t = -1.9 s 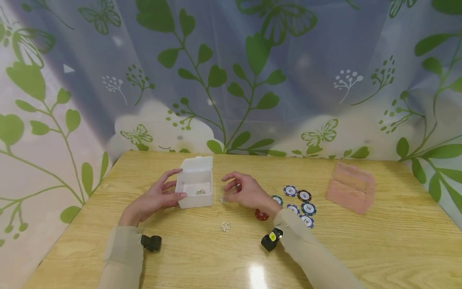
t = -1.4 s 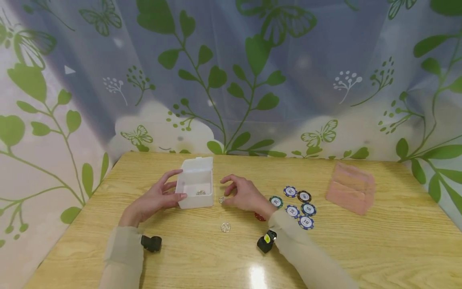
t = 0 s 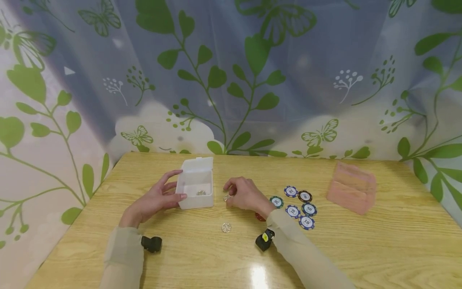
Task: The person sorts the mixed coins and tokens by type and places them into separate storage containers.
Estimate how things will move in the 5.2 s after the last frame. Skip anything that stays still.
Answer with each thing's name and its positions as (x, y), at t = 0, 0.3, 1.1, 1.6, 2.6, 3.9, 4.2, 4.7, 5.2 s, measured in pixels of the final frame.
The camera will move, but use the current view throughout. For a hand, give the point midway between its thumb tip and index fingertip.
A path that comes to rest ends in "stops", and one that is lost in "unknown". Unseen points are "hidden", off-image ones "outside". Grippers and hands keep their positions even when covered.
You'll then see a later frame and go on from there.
small silver coin: (227, 198) (226, 198) (226, 198) (225, 199) (236, 204) (237, 204) (238, 204) (236, 205) (237, 200)
right hand: (227, 194) (226, 193) (225, 194) (226, 197) (234, 201) (235, 204) (236, 204) (237, 203) (238, 199)

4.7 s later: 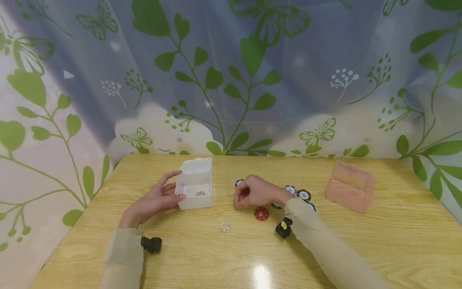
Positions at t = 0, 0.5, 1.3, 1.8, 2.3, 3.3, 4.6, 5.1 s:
small silver coin: (235, 205) (235, 200) (234, 189) (226, 186) (218, 187) (207, 184) hidden hidden
right hand: (236, 203) (237, 199) (234, 188) (228, 185) (221, 185) (210, 182) (208, 181) (213, 180)

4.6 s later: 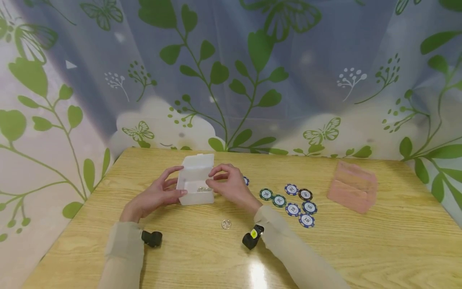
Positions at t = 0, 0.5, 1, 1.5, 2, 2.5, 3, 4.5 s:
right hand: (210, 177) (215, 177) (224, 181) (227, 194) (225, 209) (224, 216) (223, 218) (228, 222)

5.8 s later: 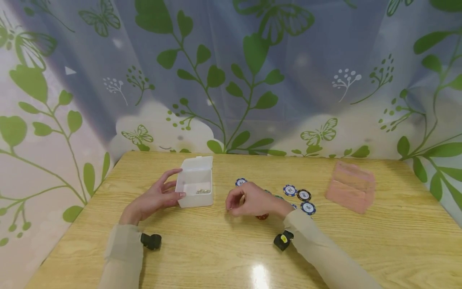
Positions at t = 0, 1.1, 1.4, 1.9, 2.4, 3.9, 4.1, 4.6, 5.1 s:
small silver coin: (229, 212) (228, 191) (226, 191) (221, 187) (215, 183) hidden hidden hidden hidden
right hand: (230, 209) (230, 190) (228, 189) (223, 185) (219, 181) (206, 181) (206, 181) (208, 180) (212, 181)

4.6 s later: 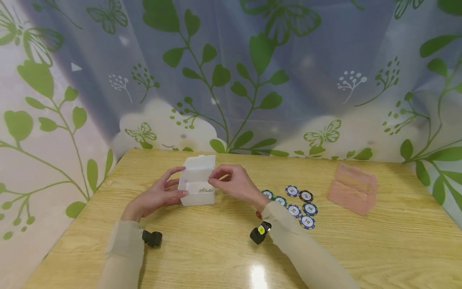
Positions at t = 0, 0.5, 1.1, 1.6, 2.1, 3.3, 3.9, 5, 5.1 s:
left hand: (188, 179) (190, 178) (188, 177) (184, 174) (190, 174) (198, 174) unknown
right hand: (211, 179) (215, 180) (221, 181) (233, 179) (245, 174) unknown

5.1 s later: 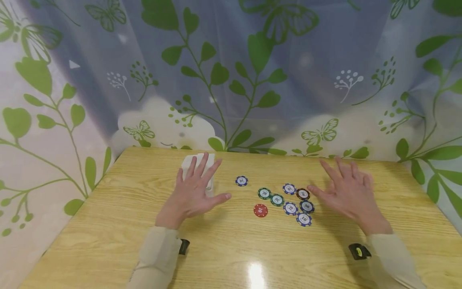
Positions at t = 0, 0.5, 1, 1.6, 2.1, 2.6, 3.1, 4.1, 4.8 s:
pink translucent lidded box: (366, 181) (366, 181) (366, 181) (366, 181) (342, 185) (340, 189) (336, 192) (336, 192) (340, 194)
right hand: (311, 170) (327, 172) (347, 174) (360, 175) (360, 184) (361, 191) (361, 196) stops

